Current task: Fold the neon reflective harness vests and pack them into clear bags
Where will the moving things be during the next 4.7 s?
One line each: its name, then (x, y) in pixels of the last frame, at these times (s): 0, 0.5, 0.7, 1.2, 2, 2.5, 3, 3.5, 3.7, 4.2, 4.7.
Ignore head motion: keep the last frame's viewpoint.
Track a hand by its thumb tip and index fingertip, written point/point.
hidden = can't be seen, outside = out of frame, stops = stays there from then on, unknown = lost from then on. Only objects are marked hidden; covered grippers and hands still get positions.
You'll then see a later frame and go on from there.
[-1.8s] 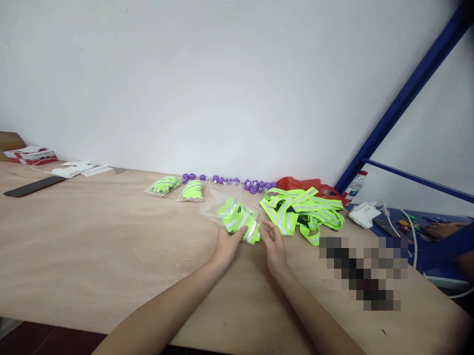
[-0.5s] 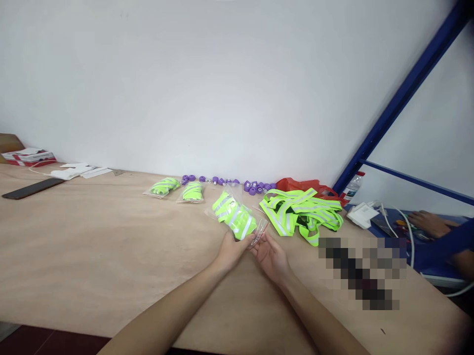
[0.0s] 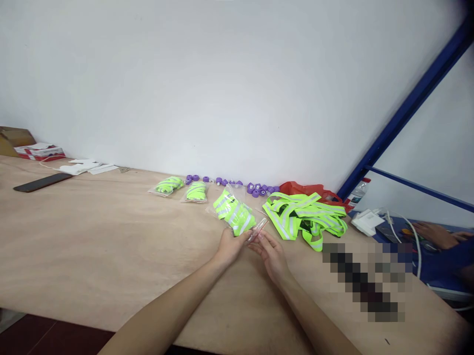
clear bag with folded neon vest: (236, 214) (249, 219) (255, 223) (251, 221) (251, 223) (251, 235) (251, 257) (247, 267) stops
left hand: (253, 229)/(250, 225) (252, 241)/(255, 234) (256, 245)/(259, 243) (261, 242)/(260, 242) (260, 242)/(258, 245) (248, 228)/(246, 246) (241, 219)/(244, 226) (246, 228)/(247, 235) (246, 229)/(247, 235) stops
right hand: (260, 234)/(254, 232) (256, 242)/(253, 236) (252, 246)/(254, 248) (254, 241)/(253, 244) (255, 241)/(253, 248) (255, 246)/(253, 226) (262, 234)/(260, 228) (263, 232)/(262, 240) stops

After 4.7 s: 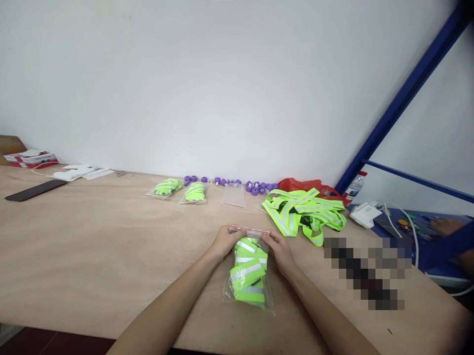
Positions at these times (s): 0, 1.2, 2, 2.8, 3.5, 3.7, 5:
clear bag with folded neon vest: (249, 269) (251, 275) (250, 278) stops
left hand: (249, 231)/(247, 236) (253, 235)/(249, 238) (257, 239)/(255, 238) stops

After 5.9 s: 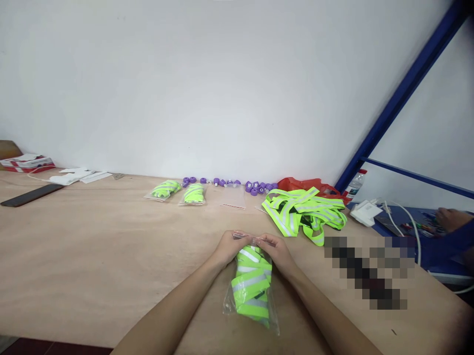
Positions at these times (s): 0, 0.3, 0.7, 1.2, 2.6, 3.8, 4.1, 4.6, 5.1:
clear bag with folded neon vest: (252, 280) (251, 275) (250, 275) (249, 270) (229, 227) (212, 207) (212, 203) (215, 196) (219, 192)
empty clear zip bag: (234, 197) (234, 197) (234, 197) (234, 197) (234, 197) (238, 197) (245, 200) (244, 206) (245, 208)
left hand: (257, 238)/(254, 239) (252, 235)/(249, 237) (250, 233)/(251, 237) (244, 228)/(235, 234) (241, 237)/(234, 222) (217, 217)/(216, 225) (217, 217)/(218, 220) (213, 210)/(213, 207) (223, 217)/(225, 205)
right hand: (255, 239)/(256, 244) (259, 236)/(256, 240) (260, 235)/(252, 236) (262, 234)/(251, 235) (260, 226)/(258, 227) (239, 211)/(238, 205) (244, 211)/(244, 215) (247, 220)/(247, 224) (246, 225)/(244, 224)

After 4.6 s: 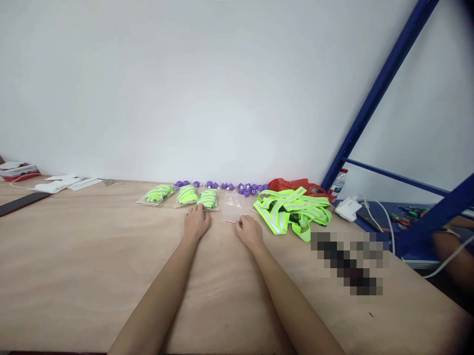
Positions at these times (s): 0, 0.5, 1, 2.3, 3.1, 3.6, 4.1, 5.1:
neon reflective harness vest: (298, 208) (298, 208) (298, 208) (298, 209) (309, 151) (285, 180) (238, 239) (222, 260)
left hand: (207, 213)/(206, 210) (216, 219)/(218, 207) (217, 220)/(222, 209) (223, 223)/(226, 216) (222, 219)/(224, 212) (258, 232)/(241, 190) unknown
right hand: (239, 221)/(239, 225) (239, 226)/(237, 226) (236, 228)/(235, 219) (299, 224)/(296, 221) (364, 81)/(339, 94) unknown

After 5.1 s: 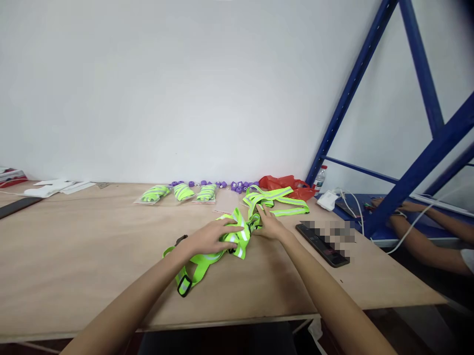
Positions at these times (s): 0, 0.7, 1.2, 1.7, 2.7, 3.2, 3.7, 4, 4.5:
neon reflective harness vest: (218, 247) (214, 250) (212, 230) (214, 245) (218, 242) (220, 242) (224, 236) (222, 231) (215, 226)
left hand: (232, 246)/(245, 230) (231, 253)/(231, 243) (218, 207)/(217, 205) (221, 214)/(219, 222) (208, 251)/(201, 243) (215, 245)/(211, 237) (203, 245)/(210, 238) (185, 221)/(191, 217) (168, 214)/(175, 209)

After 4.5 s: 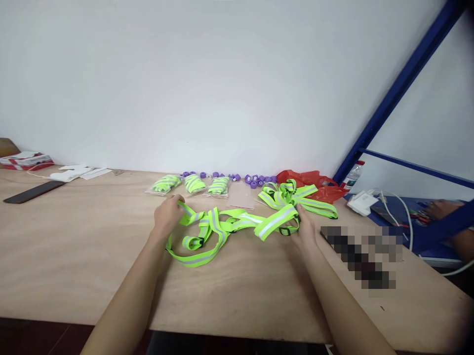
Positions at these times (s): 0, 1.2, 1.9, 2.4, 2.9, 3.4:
neon reflective harness vest: (226, 225) (212, 230) (209, 231) (212, 231) (218, 232) (227, 231)
left hand: (177, 208)/(184, 203) (255, 247)/(252, 213) (245, 236)/(244, 210) (229, 217)/(231, 202) (235, 217)/(235, 202) (259, 244)/(255, 234)
right hand: (295, 204)/(292, 206) (265, 221)/(253, 221) (256, 225)/(246, 221) (252, 240)/(247, 222) (265, 220)/(263, 202) (275, 215)/(273, 217)

